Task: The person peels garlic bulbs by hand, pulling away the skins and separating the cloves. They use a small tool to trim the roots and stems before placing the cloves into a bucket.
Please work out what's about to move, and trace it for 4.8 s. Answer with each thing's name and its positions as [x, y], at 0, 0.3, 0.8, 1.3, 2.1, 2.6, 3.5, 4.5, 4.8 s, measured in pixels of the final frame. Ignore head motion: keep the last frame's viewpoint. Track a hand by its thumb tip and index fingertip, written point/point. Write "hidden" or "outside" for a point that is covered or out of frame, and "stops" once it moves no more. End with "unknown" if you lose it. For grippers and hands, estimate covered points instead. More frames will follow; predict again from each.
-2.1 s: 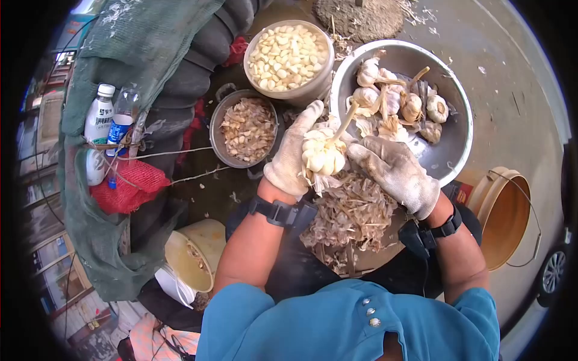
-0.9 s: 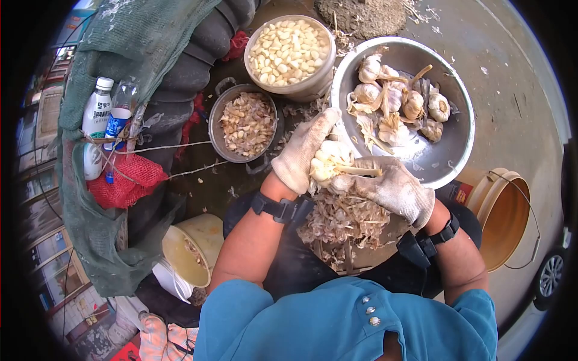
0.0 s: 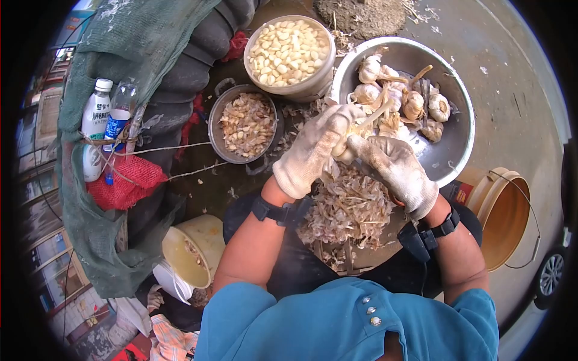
garlic bulb with long stem: [343, 141] [342, 142] [332, 136] [340, 144] [336, 145] [331, 143] [336, 153] stops
small orange-handled cutting tool: hidden [360, 168] [369, 163] [373, 172] [380, 187] [383, 192] [390, 201] stops
left hand: [333, 110]/[359, 118] [334, 116]/[350, 115] [316, 102]/[345, 114] [328, 115]/[345, 118] [325, 114]/[351, 127] [321, 104]/[350, 125] [332, 118]/[352, 125] [326, 111]/[348, 130] [325, 108]/[348, 121]
right hand: [362, 152]/[348, 148] [343, 168]/[357, 176] [350, 166]/[357, 162] [363, 156]/[362, 158] [331, 194]/[339, 182] [366, 151]/[352, 147] [354, 167]/[355, 183] [357, 161]/[353, 154] [355, 159]/[351, 172]

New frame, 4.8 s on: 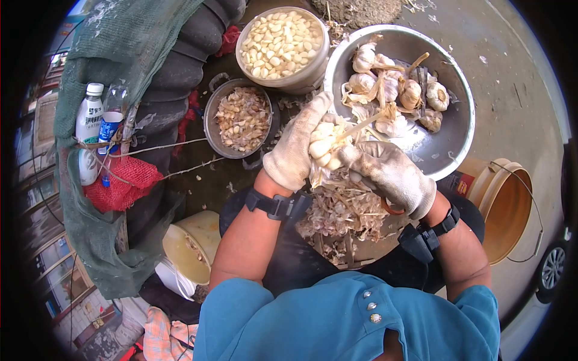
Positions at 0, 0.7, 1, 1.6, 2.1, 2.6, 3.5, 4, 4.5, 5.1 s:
garlic bulb with long stem: [327, 146] [333, 138] [332, 134] [332, 146] [331, 157] [330, 156] [322, 132] [326, 147] [328, 157] [328, 149]
small orange-handled cutting tool: [383, 197] hidden hidden [389, 194] [392, 206] [388, 210] hidden hidden hidden hidden
left hand: [316, 99]/[341, 112] [327, 111]/[345, 114] [320, 106]/[342, 107] [323, 110]/[342, 114] [346, 154]/[352, 133] [348, 165]/[352, 129] [309, 97]/[336, 106] [318, 104]/[341, 112] [331, 116]/[344, 130] [338, 139]/[346, 124]
right hand: [348, 151]/[345, 165] [341, 152]/[345, 161] [328, 185]/[349, 188] [356, 145]/[344, 159] [355, 165]/[342, 170] [350, 170]/[339, 172] [331, 192]/[351, 190] [357, 147]/[350, 150] [346, 171]/[343, 163] [345, 167]/[342, 158]

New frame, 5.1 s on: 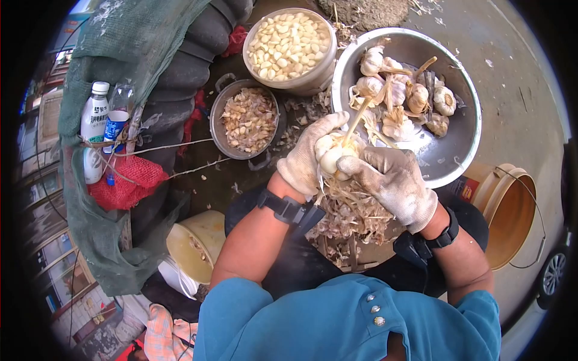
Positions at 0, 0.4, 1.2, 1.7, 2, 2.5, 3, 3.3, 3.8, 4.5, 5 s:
garlic bulb with long stem: [336, 153] [338, 148] [340, 143] [339, 138] [337, 139] [331, 135] [325, 130] [335, 135] [335, 130] [344, 144] [338, 134]
small orange-handled cutting tool: hidden hidden [377, 165] [379, 170] [376, 166] [372, 161] [395, 162] [397, 167] [399, 160] [425, 138] [425, 138]
left hand: [346, 143]/[354, 128] [337, 114]/[361, 122] [328, 107]/[360, 113] [318, 100]/[355, 109] [313, 104]/[350, 108] [307, 97]/[345, 104] [295, 94]/[329, 96] [313, 103]/[338, 110] [309, 97]/[338, 102] [332, 108]/[351, 104] [319, 99]/[343, 104]
right hand: [353, 172]/[349, 162] [355, 171]/[366, 155] [368, 139]/[365, 129] [371, 128]/[374, 122] [368, 129]/[371, 121] [362, 134]/[377, 141] [359, 162]/[375, 161] [348, 174]/[368, 171] [365, 157]/[368, 154] [357, 130]/[363, 134] [379, 121]/[366, 133]

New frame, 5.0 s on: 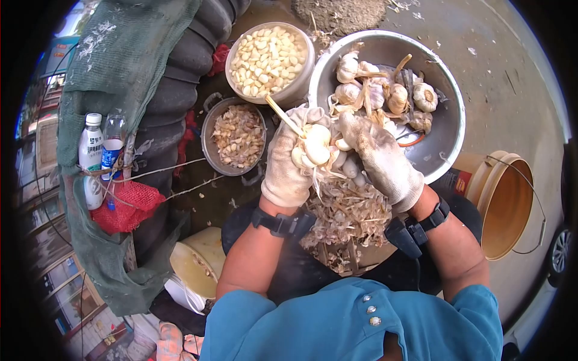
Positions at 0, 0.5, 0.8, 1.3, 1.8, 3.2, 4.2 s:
garlic bulb with long stem: [313, 147] [315, 150] [326, 162] [333, 157] [320, 148] [315, 151] [320, 161]
left hand: [292, 115]/[316, 116] [292, 118]/[316, 118] [316, 127]/[328, 118] [328, 125]/[333, 119] [308, 121]/[322, 127] [325, 144]/[311, 119] [311, 128]/[323, 123]
right hand: [351, 130]/[341, 142] [362, 122]/[347, 126] [332, 141]/[331, 131] [340, 140]/[342, 135] [320, 144]/[332, 139] [325, 138]/[326, 126] [320, 144]/[333, 145]

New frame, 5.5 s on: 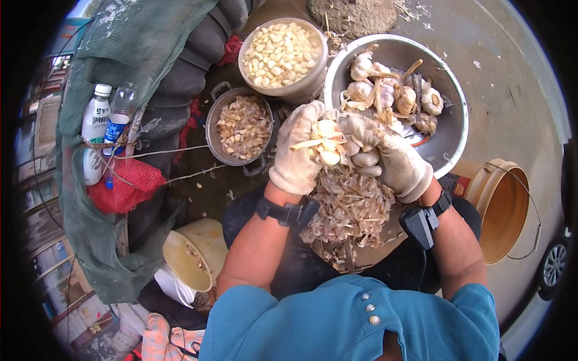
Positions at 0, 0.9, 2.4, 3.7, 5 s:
garlic bulb with long stem: [327, 143] [338, 205] [379, 305] [366, 294] [351, 313]
handful of peeled garlic cloves: [366, 147] [459, 215] hidden hidden hidden
left hand: [324, 122]/[325, 111] [337, 183]/[343, 187] [379, 307]/[396, 286] [376, 293]/[374, 284] [359, 315]/[369, 293]
right hand: [359, 125]/[351, 131] [473, 192]/[457, 191] [394, 308]/[388, 288] [385, 294]/[382, 277] [403, 277]/[388, 279]

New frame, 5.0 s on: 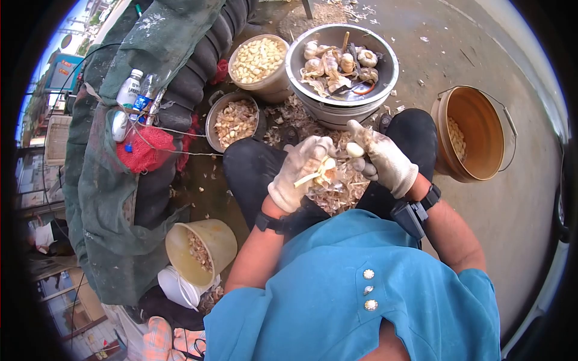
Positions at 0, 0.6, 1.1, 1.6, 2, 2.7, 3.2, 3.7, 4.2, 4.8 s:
garlic bulb with long stem: [322, 169] [331, 162] [334, 172] [332, 167] [336, 165] [324, 164] [325, 162] [324, 159] [320, 168] [331, 169]
handful of peeled garlic cloves: [355, 150] [352, 148] [350, 146] [381, 128] hidden hidden hidden hidden hidden hidden
left hand: [323, 152]/[334, 151] [333, 147]/[340, 143] [331, 152]/[339, 156] [322, 143]/[334, 146] [327, 140]/[335, 145] [329, 145]/[326, 138] [306, 135]/[320, 136] [301, 135]/[315, 134] [320, 144]/[326, 142] [338, 156]/[340, 154]
right hand: [355, 128]/[349, 143] [359, 135]/[356, 141] [352, 147]/[344, 139] [393, 129]/[383, 124] [475, 123]/[476, 118] [326, 162]/[335, 154] [343, 154]/[334, 152] [352, 152]/[340, 149] [353, 145]/[343, 145] [341, 164]/[343, 150]

